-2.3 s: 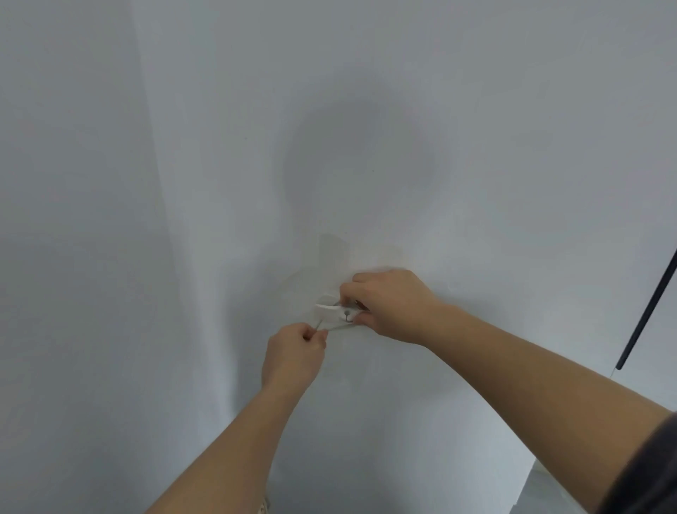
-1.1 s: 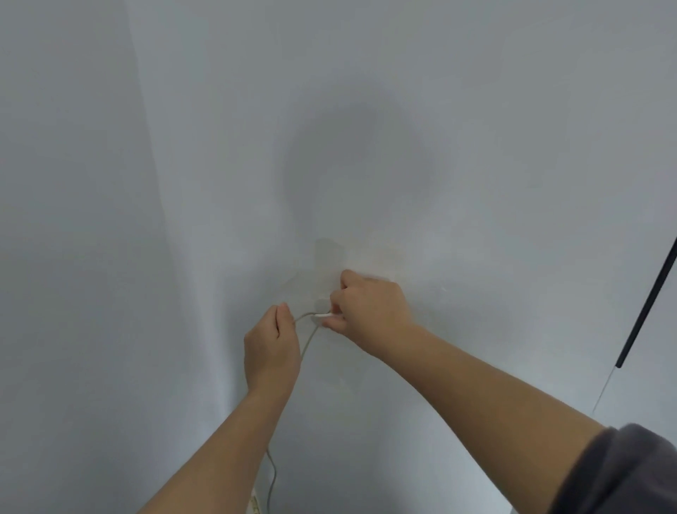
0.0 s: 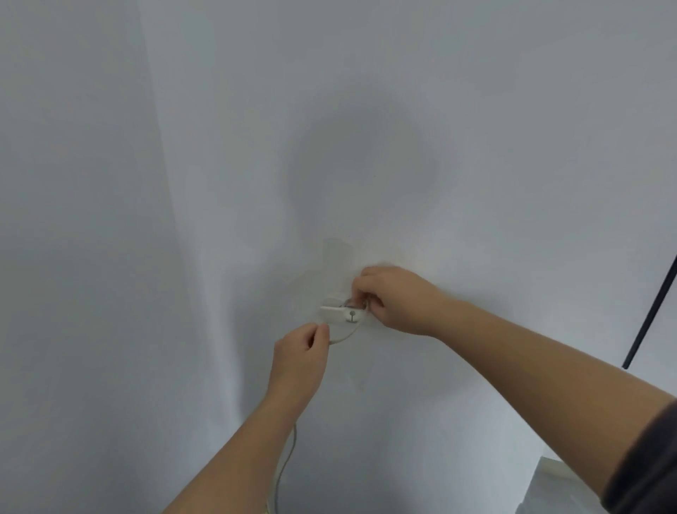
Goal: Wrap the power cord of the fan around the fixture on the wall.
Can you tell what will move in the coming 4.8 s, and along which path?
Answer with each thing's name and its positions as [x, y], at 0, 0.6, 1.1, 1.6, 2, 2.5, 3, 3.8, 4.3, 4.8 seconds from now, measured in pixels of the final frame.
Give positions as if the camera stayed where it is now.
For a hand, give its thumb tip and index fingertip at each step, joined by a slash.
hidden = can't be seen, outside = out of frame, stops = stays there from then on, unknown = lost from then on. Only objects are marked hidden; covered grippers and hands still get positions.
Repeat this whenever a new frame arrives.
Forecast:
white power cord: [349, 335] [380, 338] [387, 339] [388, 336] [388, 338] [388, 337] [385, 335] [369, 345] [346, 342] [336, 331]
left hand: [321, 325]/[312, 354] [357, 361]/[377, 363] [371, 361]/[392, 365] [370, 357]/[389, 351] [369, 358]/[389, 354] [372, 355]/[389, 353] [366, 352]/[381, 361] [351, 355]/[362, 366] [321, 353]/[327, 370] [312, 330]/[309, 351]
right hand: [371, 297]/[359, 304] [375, 311]/[365, 308] [385, 306]/[364, 303] [385, 297]/[370, 304] [375, 307]/[369, 308] [385, 300]/[372, 306] [378, 300]/[371, 304] [364, 319]/[364, 311] [364, 314]/[345, 302] [351, 310]/[341, 307]

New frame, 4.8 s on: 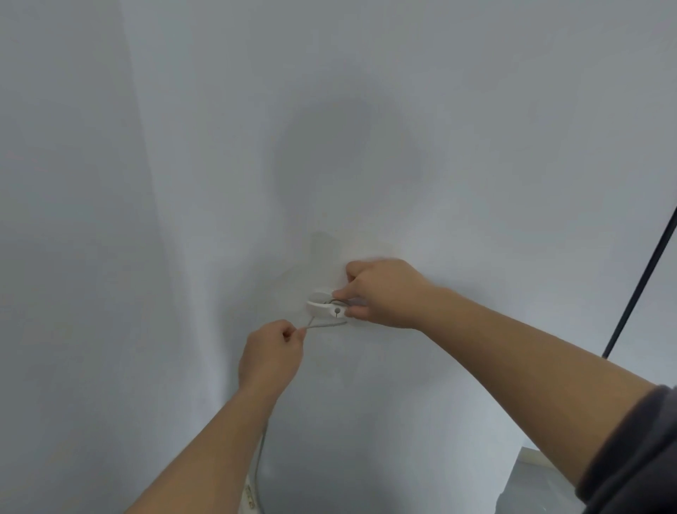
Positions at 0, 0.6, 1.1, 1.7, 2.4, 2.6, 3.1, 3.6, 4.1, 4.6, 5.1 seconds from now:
white power cord: [323, 325] [307, 327] [306, 326] [303, 332] [328, 288] [342, 293] [362, 319] [373, 319] [382, 322] [370, 336] [351, 340]
left hand: [299, 325]/[296, 345] [293, 299]/[283, 323] [283, 292]/[296, 302] [267, 288]/[283, 314] [300, 299]/[295, 326] [313, 306]/[299, 331] [341, 329]/[341, 344] [353, 337]/[350, 353] [374, 346]/[367, 360] [364, 357]/[356, 365] [335, 350]/[327, 357]
right hand: [338, 305]/[328, 301] [340, 304]/[336, 305] [331, 300]/[343, 308] [306, 291]/[332, 291] [352, 263]/[355, 262] [367, 289]/[363, 283] [373, 294]/[380, 299] [394, 301]/[393, 304] [376, 292]/[373, 302] [365, 290]/[365, 299] [344, 299]/[335, 301]

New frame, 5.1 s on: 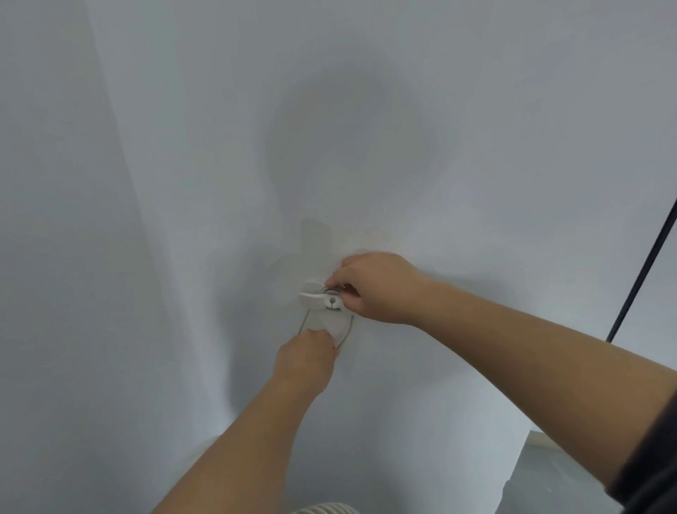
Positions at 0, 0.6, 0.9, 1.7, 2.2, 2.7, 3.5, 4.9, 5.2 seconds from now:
white power cord: [348, 331] [328, 325] [316, 316] [296, 312] [297, 314] [298, 294] [329, 288] [381, 323] [382, 324]
left hand: [332, 341]/[324, 349] [308, 329]/[305, 355] [295, 315]/[295, 342] [292, 284]/[293, 298] [270, 285]/[289, 311] [277, 296]/[271, 323] [331, 315]/[332, 355] [389, 335]/[383, 373] [377, 338]/[383, 368]
right hand: [338, 288]/[328, 290] [327, 291]/[328, 287] [329, 291]/[328, 287] [331, 292]/[314, 291] [300, 291]/[319, 283] [314, 272]/[320, 269] [345, 295]/[336, 289] [358, 296]/[341, 288] [367, 287]/[341, 289]

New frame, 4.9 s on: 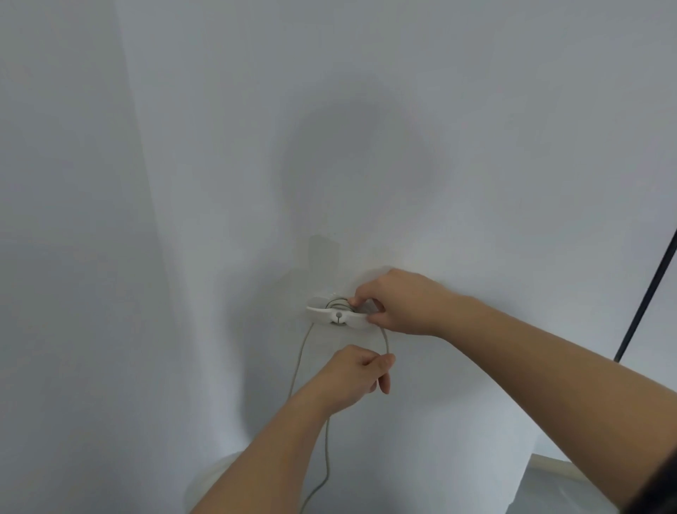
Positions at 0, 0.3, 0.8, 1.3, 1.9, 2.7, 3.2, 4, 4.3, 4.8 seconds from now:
white power cord: [385, 339] [386, 340] [363, 343] [346, 342] [334, 336] [301, 337] [331, 305] [295, 311] [304, 294] [318, 299]
left hand: [393, 351]/[386, 388] [380, 354]/[386, 384] [351, 364]/[357, 387] [331, 358]/[335, 380] [312, 341]/[308, 367] [297, 307]/[291, 331] [300, 286]/[299, 314] [267, 297]/[279, 331] [276, 295]/[283, 326] [291, 302]/[288, 334]
right hand: [363, 312]/[346, 303] [372, 303]/[347, 304] [375, 300]/[350, 301] [352, 309]/[341, 304] [335, 308]/[339, 306] [339, 308]/[333, 297] [341, 309]/[336, 297] [305, 299]/[333, 295] [328, 281]/[342, 297] [340, 281]/[345, 287]

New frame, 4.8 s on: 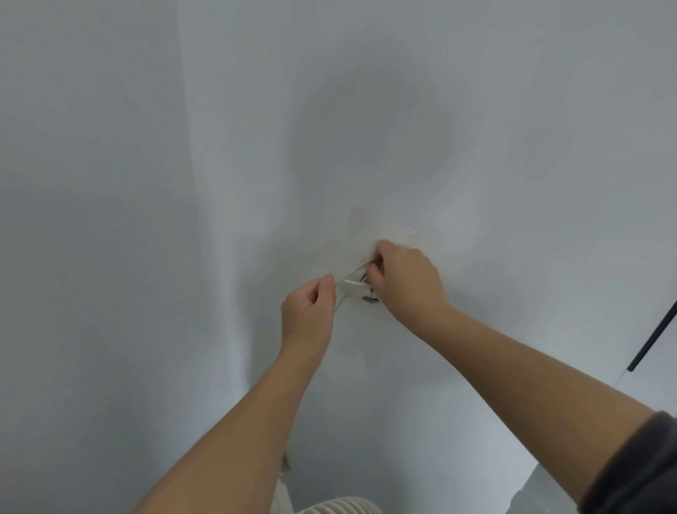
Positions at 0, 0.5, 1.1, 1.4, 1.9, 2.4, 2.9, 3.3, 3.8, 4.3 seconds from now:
white power cord: [353, 273] [376, 281] [376, 277] [376, 278] [380, 280] [384, 283] [371, 317] [354, 307] [339, 306] [338, 309]
left hand: [327, 274]/[323, 306] [349, 287]/[347, 317] [368, 315]/[376, 333] [374, 322]/[377, 344] [413, 336]/[419, 347] [406, 335]/[407, 351] [353, 330]/[348, 349] [332, 304]/[320, 323] [322, 269]/[321, 281] [308, 260]/[316, 293]
right hand: [376, 258]/[381, 264] [401, 286]/[399, 281] [391, 281]/[402, 288] [379, 281]/[386, 272] [397, 290]/[387, 274] [401, 296]/[392, 272] [378, 289]/[372, 273] [370, 279]/[370, 281] [356, 284]/[368, 277] [336, 270]/[364, 269]

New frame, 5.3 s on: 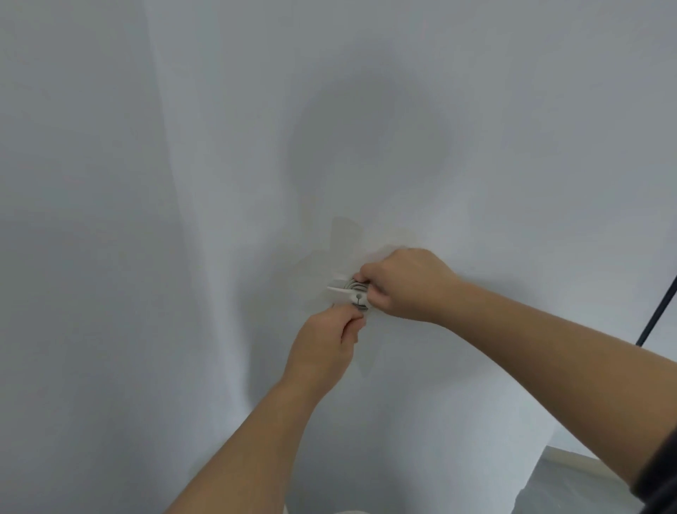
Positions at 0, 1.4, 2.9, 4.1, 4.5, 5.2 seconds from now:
white power cord: [361, 291] [366, 290] [345, 311] [318, 289] [332, 283] [361, 287]
left hand: [356, 319]/[361, 327] [390, 341]/[411, 337] [318, 299]/[313, 317] [291, 266]/[305, 301] [315, 272]/[317, 303] [352, 314]/[360, 338]
right hand: [365, 279]/[358, 275] [391, 293]/[361, 276] [356, 276]/[366, 285] [320, 285]/[355, 284] [344, 267]/[360, 282] [392, 295]/[390, 291]

